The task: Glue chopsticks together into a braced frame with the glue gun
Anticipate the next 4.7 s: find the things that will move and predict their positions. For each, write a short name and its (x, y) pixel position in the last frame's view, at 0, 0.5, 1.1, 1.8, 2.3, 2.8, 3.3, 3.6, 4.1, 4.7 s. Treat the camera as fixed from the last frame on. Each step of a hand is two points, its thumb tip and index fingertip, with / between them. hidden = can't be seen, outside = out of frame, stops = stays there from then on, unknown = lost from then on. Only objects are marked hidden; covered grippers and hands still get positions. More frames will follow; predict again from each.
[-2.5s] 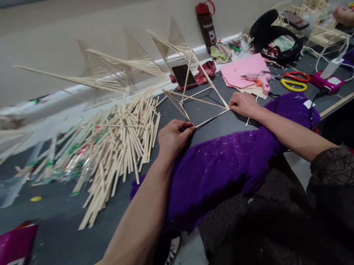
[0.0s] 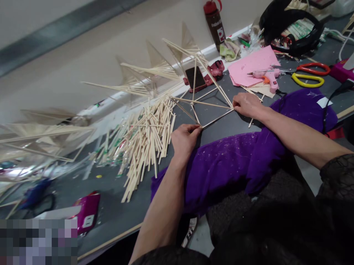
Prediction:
pink hot glue gun: (269, 76) (269, 76) (269, 76) (269, 76) (269, 76) (269, 76) (269, 76) (269, 75) (270, 74) (260, 50)
left hand: (199, 128)/(201, 128) (200, 128)/(202, 128) (200, 127)/(202, 127) (196, 128)/(198, 128) (223, 113)/(218, 108) (224, 110)/(222, 108) (222, 116)/(222, 113) (224, 115)/(225, 117) stops
right hand: (237, 106)/(234, 107) (237, 106)/(234, 107) (238, 105)/(234, 107) (237, 104)/(233, 105) (237, 105)/(232, 108) (235, 106)/(232, 108) (234, 107)/(232, 109) (244, 86)/(240, 87) (270, 78)/(274, 79) (258, 57)/(264, 66)

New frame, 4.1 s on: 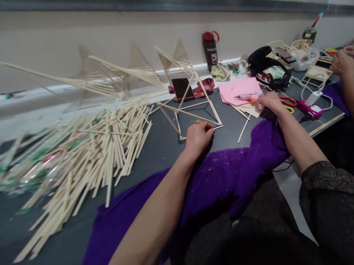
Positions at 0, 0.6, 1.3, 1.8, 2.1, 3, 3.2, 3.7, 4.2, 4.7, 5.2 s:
pink hot glue gun: (255, 99) (251, 82) (244, 105) (239, 112) stops
right hand: (255, 103)/(258, 104) (249, 87)/(252, 93) (247, 117)/(243, 114) (239, 120)/(242, 122) (239, 121)/(244, 124) (239, 123)/(243, 124) (239, 123)/(243, 125) (239, 123)/(243, 125) (238, 123)/(242, 125) (238, 124)/(242, 124) (238, 125)/(239, 123)

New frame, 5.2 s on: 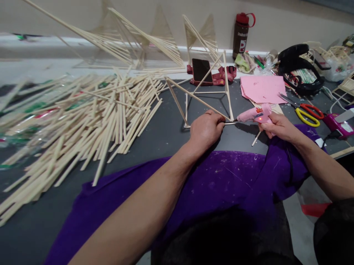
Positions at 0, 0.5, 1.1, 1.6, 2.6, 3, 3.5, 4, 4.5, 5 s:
pink hot glue gun: (260, 114) (259, 114) (260, 113) (260, 112) (259, 113) (260, 113) (259, 113) (260, 112) (262, 113) (284, 106)
right hand: (258, 126)/(257, 125) (257, 127)/(254, 124) (258, 125)/(260, 125) (258, 123)/(264, 126) (257, 125)/(264, 127) (257, 126)/(264, 128) (257, 126)/(262, 127) (258, 125)/(263, 127) (260, 124)/(262, 127) (279, 104)/(274, 108)

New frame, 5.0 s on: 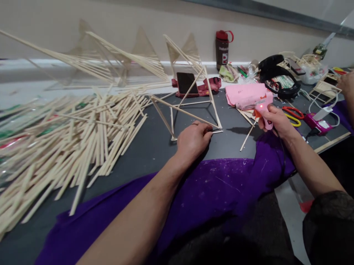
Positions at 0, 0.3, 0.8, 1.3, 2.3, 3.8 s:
pink hot glue gun: (264, 112) (274, 92) (268, 106) (268, 112) stops
left hand: (207, 132)/(211, 130) (208, 132)/(211, 130) (209, 132)/(211, 130) (209, 132)/(213, 131) (209, 131)/(211, 129) (214, 127)/(216, 127)
right hand: (259, 110)/(257, 114) (273, 97)/(271, 99) (269, 110)/(270, 115) (228, 133)/(222, 131) (224, 129)/(221, 129) (222, 128)/(219, 130)

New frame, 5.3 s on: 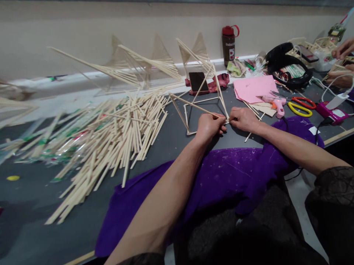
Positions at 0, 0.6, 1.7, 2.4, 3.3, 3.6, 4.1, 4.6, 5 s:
right hand: (231, 120)/(229, 123) (231, 119)/(229, 123) (230, 120)/(229, 120) (230, 120)/(229, 120) (230, 119)/(230, 120) (230, 119)/(229, 119) (234, 112)/(231, 116) (228, 122)/(224, 121) (232, 115)/(229, 116)

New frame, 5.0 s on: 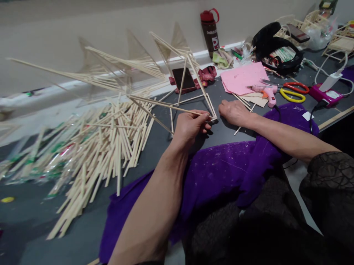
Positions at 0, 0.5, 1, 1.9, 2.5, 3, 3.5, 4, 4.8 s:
braced chopstick frame: (185, 102) (194, 105) (196, 105) (197, 101) (182, 111) (182, 111) (191, 106) (193, 105) (195, 105)
left hand: (209, 116)/(209, 116) (221, 123)/(222, 119) (220, 123)/(222, 120) (221, 119)/(218, 117) (222, 138)/(222, 139) (97, 116)/(121, 150) (184, 139)/(180, 132) (185, 136)/(183, 139) (186, 136)/(186, 139)
right hand: (223, 110)/(221, 111) (235, 111)/(230, 113) (231, 121)/(230, 124) (231, 103)/(231, 105) (233, 106)/(233, 107) (237, 107)/(234, 109) (228, 125)/(223, 122) (227, 125)/(225, 126) (229, 122)/(227, 116)

